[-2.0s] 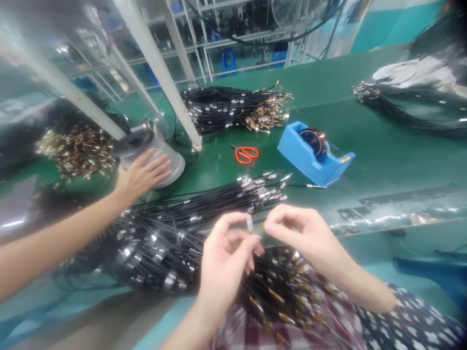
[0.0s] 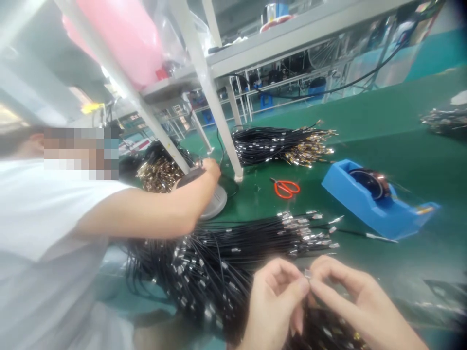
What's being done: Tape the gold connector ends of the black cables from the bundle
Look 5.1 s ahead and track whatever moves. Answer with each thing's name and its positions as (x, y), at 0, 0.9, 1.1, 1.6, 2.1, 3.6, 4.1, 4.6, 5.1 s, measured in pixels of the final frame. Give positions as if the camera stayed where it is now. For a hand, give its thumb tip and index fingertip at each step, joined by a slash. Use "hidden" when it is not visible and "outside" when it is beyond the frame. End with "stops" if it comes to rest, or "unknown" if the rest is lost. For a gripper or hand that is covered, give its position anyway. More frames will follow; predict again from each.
black cable with metal connector: (306, 275) (300, 258) (300, 259) (302, 262) (300, 267) hidden hidden hidden hidden
black cable with metal connector: hidden hidden hidden hidden hidden hidden (308, 268) (370, 299) (347, 298)
piece of amber tape: (307, 280) (305, 268) (304, 269) (303, 270) (300, 274) hidden hidden hidden hidden
right hand: (305, 279)/(319, 301) (323, 260)/(305, 258) (313, 270)/(306, 265) (310, 266)/(314, 282) (300, 264)/(307, 281) unknown

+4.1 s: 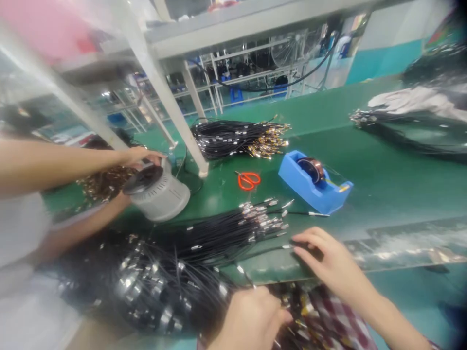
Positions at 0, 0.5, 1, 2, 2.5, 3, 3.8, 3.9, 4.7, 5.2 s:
black cable with metal connector: (263, 253) (300, 270) (285, 273) (278, 274) hidden hidden (279, 269) (279, 269) (270, 257) (273, 259)
piece of amber tape: hidden hidden hidden hidden (345, 187) (344, 187) (290, 276) (289, 274) (281, 264) (275, 265)
left hand: (292, 316)/(288, 330) (299, 278)/(299, 277) (281, 284)/(286, 287) (284, 285)/(280, 292) unknown
right hand: (295, 244)/(293, 242) (303, 267)/(305, 275) (283, 263)/(285, 262) (340, 178)/(339, 185) (347, 188)/(351, 197) (345, 194)/(351, 199) (292, 270)/(295, 288) (289, 263)/(291, 281) (285, 262)/(291, 273) (276, 262)/(282, 273)

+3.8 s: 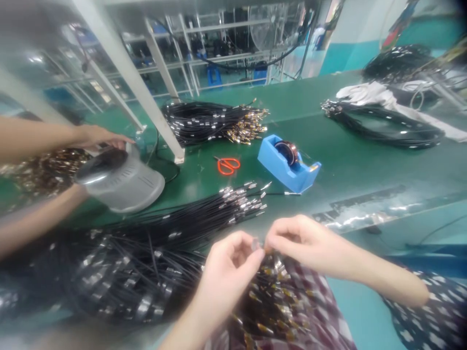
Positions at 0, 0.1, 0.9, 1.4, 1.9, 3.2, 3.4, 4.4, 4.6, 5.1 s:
black cable with metal connector: (256, 244) (256, 244) (248, 235) (250, 235) (250, 236) (241, 234) (242, 236) (233, 248) (230, 245) hidden
piece of amber tape: (266, 249) (265, 247) (258, 239) (252, 241) (251, 241) (244, 240) (243, 240) (233, 251) (230, 248) hidden
left hand: (265, 251)/(260, 258) (264, 250)/(259, 257) (253, 240)/(249, 234) (254, 244)/(251, 234) (253, 245)/(251, 235) (252, 244)/(244, 251) (250, 242)/(245, 252) (244, 252)/(242, 269) (240, 255)/(237, 271) (261, 309)/(259, 282)
right hand: (267, 243)/(270, 258) (265, 237)/(266, 253) (261, 237)/(266, 246) (253, 238)/(259, 247) (252, 237)/(258, 247) (249, 235)/(254, 246) (245, 233)/(250, 245) (230, 249)/(236, 252) (234, 233)/(235, 242) (269, 207)/(261, 198)

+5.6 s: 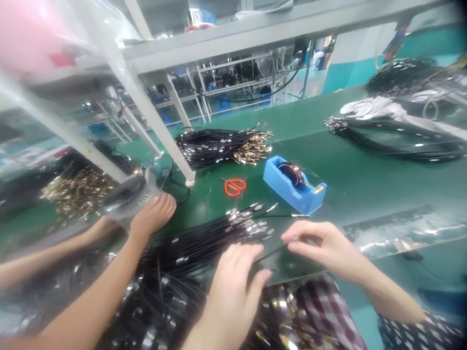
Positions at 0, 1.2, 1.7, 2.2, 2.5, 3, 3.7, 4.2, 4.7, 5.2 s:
black cable with metal connector: (271, 252) hidden hidden (273, 274) (265, 266) (271, 277) (261, 266) (268, 273) stops
piece of amber tape: hidden hidden (318, 188) (319, 190) (306, 229) (284, 280) (281, 267) (272, 279) stops
right hand: (284, 245)/(282, 242) (312, 185)/(313, 190) (318, 188)/(323, 195) (319, 193)/(324, 200) (304, 227)/(307, 234) (291, 277)/(293, 296) (282, 267)/(287, 278) (274, 279)/(280, 288) (272, 280)/(280, 290) (271, 281)/(281, 292)

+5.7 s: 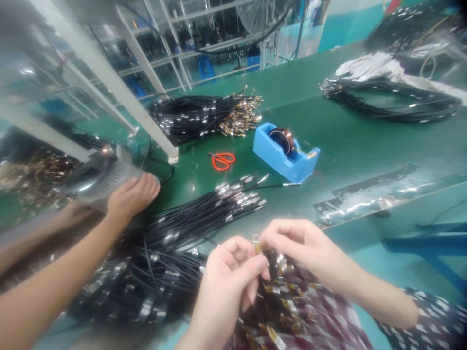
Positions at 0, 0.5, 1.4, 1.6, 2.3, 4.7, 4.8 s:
black cable with metal connector: (257, 241) (254, 240) (260, 274) (255, 272) hidden hidden hidden
black cable with metal connector: hidden hidden hidden hidden (237, 202) (238, 247) (238, 247)
piece of amber tape: (259, 248) (256, 247) (261, 276) (256, 276) hidden hidden hidden
left hand: (270, 253)/(254, 263) (268, 251)/(253, 263) (276, 280)/(257, 287) (273, 289)/(260, 299) (255, 267)/(267, 273) (246, 251)/(246, 253) (249, 248)/(247, 255)
right hand: (264, 237)/(264, 248) (259, 244)/(265, 253) (261, 273)/(270, 283) (256, 283)/(260, 282) (250, 196)/(250, 198) (311, 157)/(313, 165) (312, 160)/(314, 164)

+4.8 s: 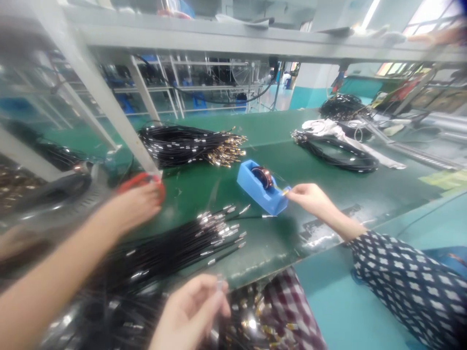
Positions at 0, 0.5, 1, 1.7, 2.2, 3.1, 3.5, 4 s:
black cable with metal connector: (220, 285) (219, 284) (217, 282) (215, 279) (217, 279) (219, 287) (215, 273) (215, 279)
piece of amber tape: (285, 193) (242, 283) (234, 280) (227, 279) (217, 286) (219, 290) (218, 280) (216, 285)
left hand: (231, 286)/(227, 294) (232, 291)/(228, 287) (233, 284)/(226, 299) (221, 285)/(213, 277) (221, 289)/(218, 275) (228, 292)/(220, 287) (223, 287)/(214, 294) (219, 285)/(216, 296)
right hand: (287, 198)/(289, 200) (242, 277)/(244, 291) (237, 264)/(234, 286) (230, 279)/(233, 288) (218, 286)/(225, 297) (219, 285)/(227, 295) (228, 266)/(221, 272) (215, 277)/(220, 290)

